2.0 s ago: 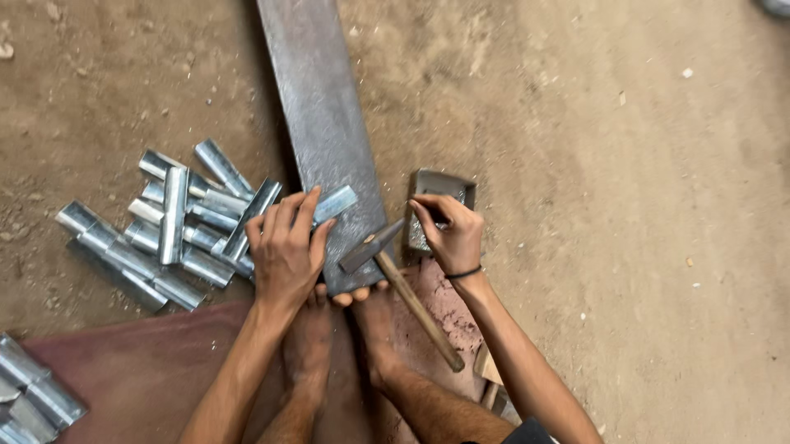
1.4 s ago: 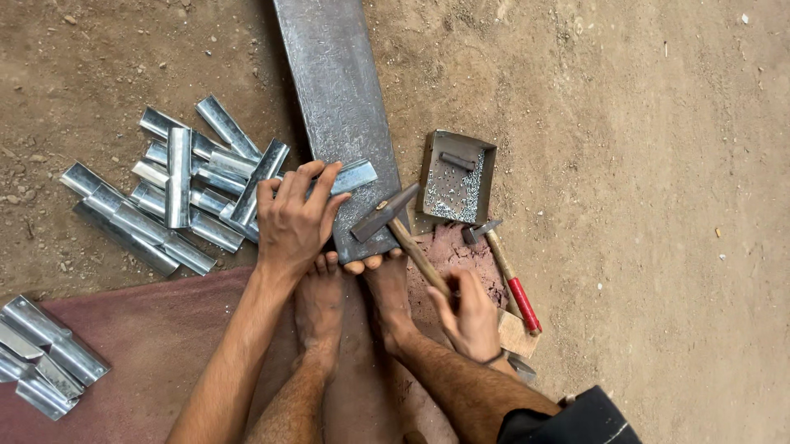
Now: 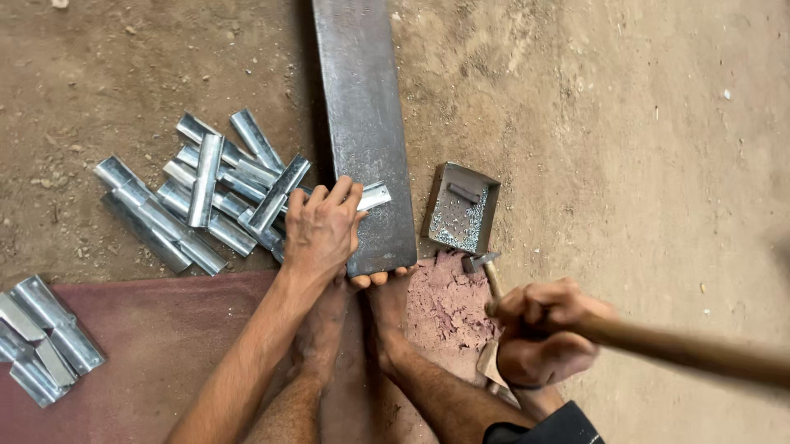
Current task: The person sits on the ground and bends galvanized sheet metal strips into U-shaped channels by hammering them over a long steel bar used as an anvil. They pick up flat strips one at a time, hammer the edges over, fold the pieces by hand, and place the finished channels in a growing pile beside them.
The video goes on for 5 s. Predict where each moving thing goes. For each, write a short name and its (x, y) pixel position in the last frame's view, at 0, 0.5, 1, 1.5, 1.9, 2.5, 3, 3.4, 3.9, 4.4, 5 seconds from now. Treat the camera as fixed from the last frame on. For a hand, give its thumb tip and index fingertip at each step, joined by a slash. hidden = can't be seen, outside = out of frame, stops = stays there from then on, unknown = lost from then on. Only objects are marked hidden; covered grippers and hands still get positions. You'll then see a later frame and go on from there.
large wooden-handled hammer: (691, 352) (414, 259) (405, 273) (405, 273) (405, 273) (422, 270) (481, 242) (446, 242) (631, 348) (417, 280) (420, 275)
galvanized metal channel: (346, 203) (247, 209) (58, 326) stops
galvanized metal channel: (205, 180) (205, 180) (205, 180) (200, 159) (339, 186) (347, 199) (347, 200) (348, 203) (348, 201) (351, 164) (368, 193)
left hand: (362, 213)/(355, 185) (254, 219)/(228, 196) (121, 227)/(91, 221) (191, 175)/(186, 173) (336, 181)/(331, 174) (362, 211)/(356, 183) (363, 209)/(357, 183) (365, 211)/(358, 186) (363, 210)/(358, 186) (364, 181)/(335, 153) (376, 210)/(360, 169)
right hand: (550, 331)/(516, 304) (425, 300)/(422, 304) (441, 236)/(453, 229) (455, 214)/(460, 209) (386, 193)/(392, 183) (447, 315)/(458, 311) (480, 306)/(466, 309) (408, 266)/(406, 267) (373, 266)/(376, 263) (445, 278)/(436, 288) (458, 218)/(461, 215)

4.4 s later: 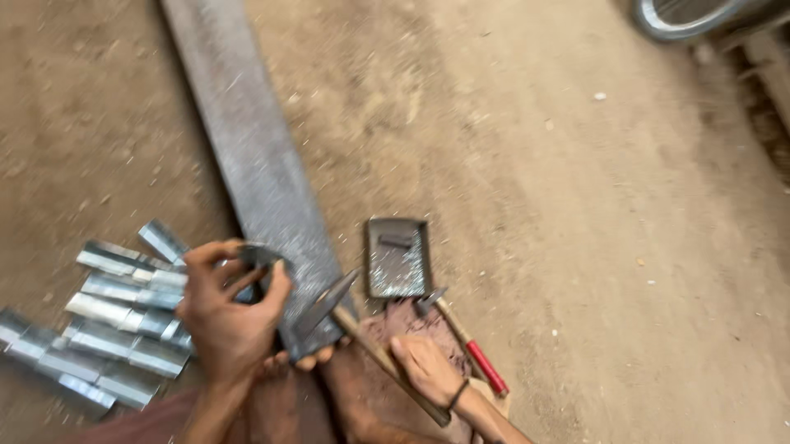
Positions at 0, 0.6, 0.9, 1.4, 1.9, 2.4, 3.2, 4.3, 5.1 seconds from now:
large wooden-handled hammer: (365, 343) (366, 338) (366, 338) (366, 338) (392, 303) (363, 304) (363, 306) (348, 358) (348, 358)
galvanized metal channel: (251, 261) (284, 278) (275, 276) (276, 293) (273, 294) (274, 296) (260, 300) outside outside
galvanized metal channel: (202, 297) (202, 297) (202, 297) (202, 297) (202, 297) (202, 297) (202, 297) (257, 270) (271, 292)
left hand: (277, 267)/(240, 250) (304, 287)/(277, 253) (285, 291)/(271, 264) (285, 303)/(273, 276) (285, 303)/(275, 276) (286, 303)/(277, 277) (284, 298)/(273, 276) (268, 280)/(255, 246) (290, 297)/(275, 270)
right hand: (395, 332)/(391, 343) (396, 268)/(399, 263) (373, 264)/(374, 257) (355, 345)/(375, 313) (415, 349)/(406, 363) (403, 351)/(401, 362) (372, 346)/(377, 354) (403, 275)/(412, 272) (342, 360)/(359, 325)

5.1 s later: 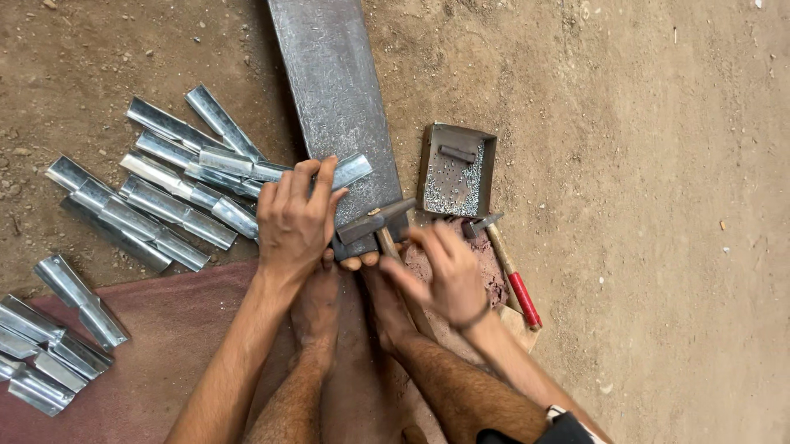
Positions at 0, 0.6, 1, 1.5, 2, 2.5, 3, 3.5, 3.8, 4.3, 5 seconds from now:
large wooden-handled hammer: (396, 263) (440, 214) (474, 229) (412, 204) (676, 319) (429, 231) (422, 249) (422, 249) (422, 249) (422, 249) (430, 195)
left hand: (343, 191)/(329, 158) (343, 189)/(332, 158) (342, 192)/(332, 160) (345, 194)/(332, 163) (346, 193)/(333, 161) (330, 180)/(323, 153) (325, 179)/(304, 174) (343, 195)/(329, 163) stops
right hand: (388, 264)/(410, 233) (454, 273)/(452, 271) (464, 269)/(460, 268) (453, 268)/(453, 273) (575, 315)/(547, 288) (447, 277)/(440, 289) (443, 203)/(453, 197) (445, 205)/(448, 200) (446, 173)/(446, 171) (421, 203)/(419, 189) (470, 266)/(462, 276)

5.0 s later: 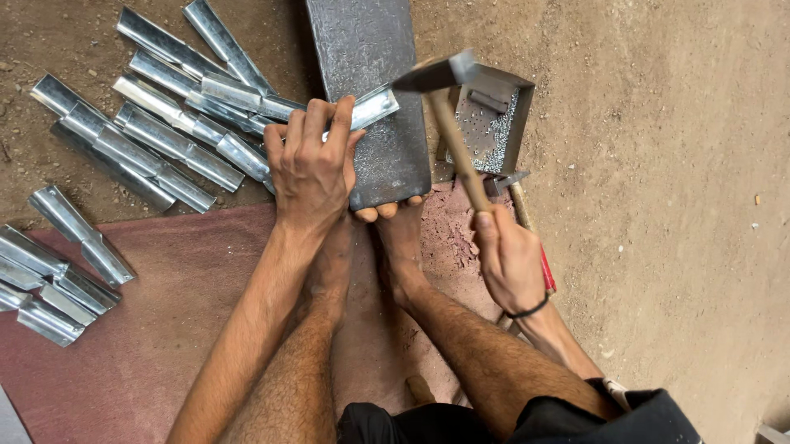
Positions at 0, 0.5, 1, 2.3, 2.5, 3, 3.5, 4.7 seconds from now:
large wooden-handled hammer: (454, 142) (472, 159) (674, 264) (412, 223) (412, 223) (412, 223) (412, 223) (464, 174)
galvanized metal channel: (346, 118) (342, 120) (335, 120) hidden hidden hidden (102, 281) (102, 281)
galvanized metal channel: (232, 148) (232, 148) (232, 148) (254, 156) (253, 156) (304, 96) (337, 95) (339, 109)
left hand: (361, 134)/(348, 98) (360, 132)/(345, 99) (358, 128)/(342, 99) (272, 185)/(287, 155) (281, 191)/(291, 160) (325, 117)/(309, 70) (352, 117)/(344, 65) (361, 124)/(357, 80)
right hand: (494, 221)/(482, 232) (490, 226)/(485, 224) (499, 199)/(488, 199) (467, 151)/(474, 143) (457, 154)/(461, 147) (449, 142)/(456, 131) (495, 111)/(493, 99) (485, 231)/(475, 235)

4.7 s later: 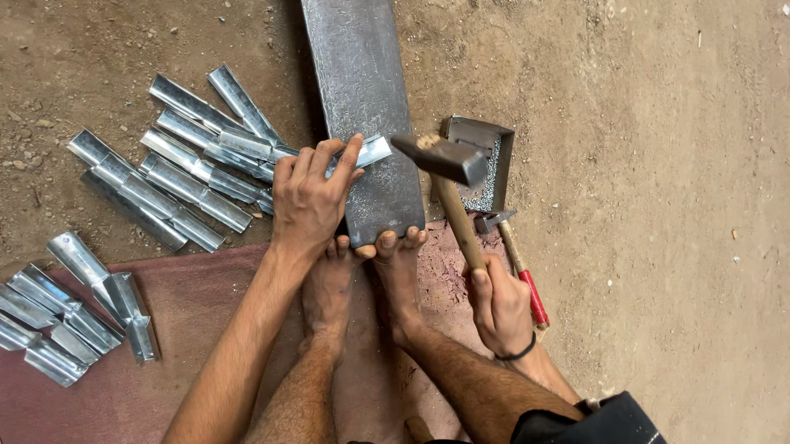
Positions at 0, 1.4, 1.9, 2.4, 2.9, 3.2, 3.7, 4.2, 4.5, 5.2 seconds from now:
large wooden-handled hammer: (456, 216) (445, 195) (446, 221) (446, 221) (446, 221) (449, 221) (484, 234) (459, 216) (488, 227) (722, 332)
left hand: (362, 173)/(358, 136) (357, 170)/(358, 135) (338, 144)/(318, 143) (370, 172)/(359, 138) (351, 174)/(336, 142) (354, 182)/(347, 148) stops
right hand: (477, 269)/(468, 272) (460, 251)/(457, 268) (460, 182)/(470, 166) (466, 160)/(468, 152) (384, 155)/(390, 131) (448, 219)/(465, 200) (477, 254)/(474, 253) (473, 248)/(465, 254) (477, 255)/(466, 259) (388, 216)/(395, 214)

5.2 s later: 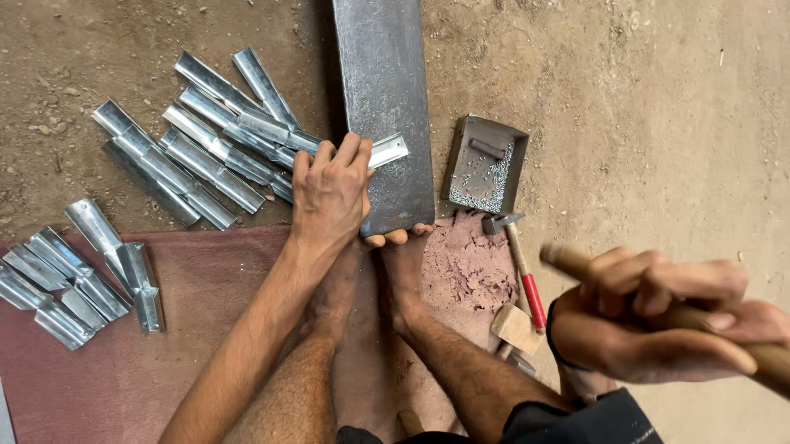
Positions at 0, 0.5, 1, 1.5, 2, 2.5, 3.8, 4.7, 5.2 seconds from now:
large wooden-handled hammer: (728, 339) (432, 227) (437, 231) (437, 231) (437, 231) (434, 221) (451, 195) (697, 247) (456, 222)
galvanized metal channel: (359, 159) (293, 165) (196, 285) stops
galvanized metal channel: (158, 164) (158, 164) (165, 166) (236, 134) (267, 111) (330, 119) (362, 160) (364, 159) (367, 147)
galvanized metal channel: (200, 197) hidden hidden hidden (281, 164) (255, 176) stops
left hand: (369, 172)/(364, 140) (299, 182)/(281, 157) (194, 206)/(215, 188) (252, 157)/(269, 125) (264, 121)/(279, 81) (350, 121)/(334, 80) (376, 172)/(373, 140) (378, 170)/(374, 138) (368, 164)/(367, 132)
right hand: (400, 208)/(407, 207) (453, 258)/(437, 282) (462, 194)/(468, 189) (480, 165)/(486, 163) (398, 145)/(406, 142) (423, 221)/(440, 194) (473, 252)/(467, 255) (448, 217)/(446, 218) (386, 221)/(384, 227)

